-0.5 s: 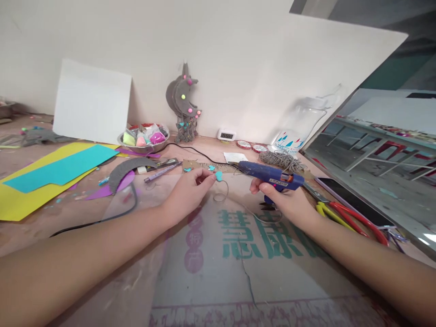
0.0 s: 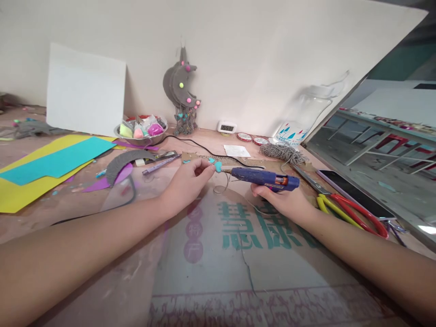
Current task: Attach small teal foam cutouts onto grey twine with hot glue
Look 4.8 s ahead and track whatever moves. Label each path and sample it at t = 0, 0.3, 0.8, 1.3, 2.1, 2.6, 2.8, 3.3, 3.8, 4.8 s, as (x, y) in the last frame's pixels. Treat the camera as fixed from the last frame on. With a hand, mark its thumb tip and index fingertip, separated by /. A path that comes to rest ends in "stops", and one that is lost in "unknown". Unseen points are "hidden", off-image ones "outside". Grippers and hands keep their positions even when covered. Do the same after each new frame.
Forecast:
right hand: (252, 186)/(257, 192) (252, 186)/(260, 191) (250, 184)/(256, 185) (249, 187)/(254, 186) (247, 188)/(255, 185) (247, 187)/(256, 186) (248, 187)/(257, 188) (249, 186)/(254, 182) stops

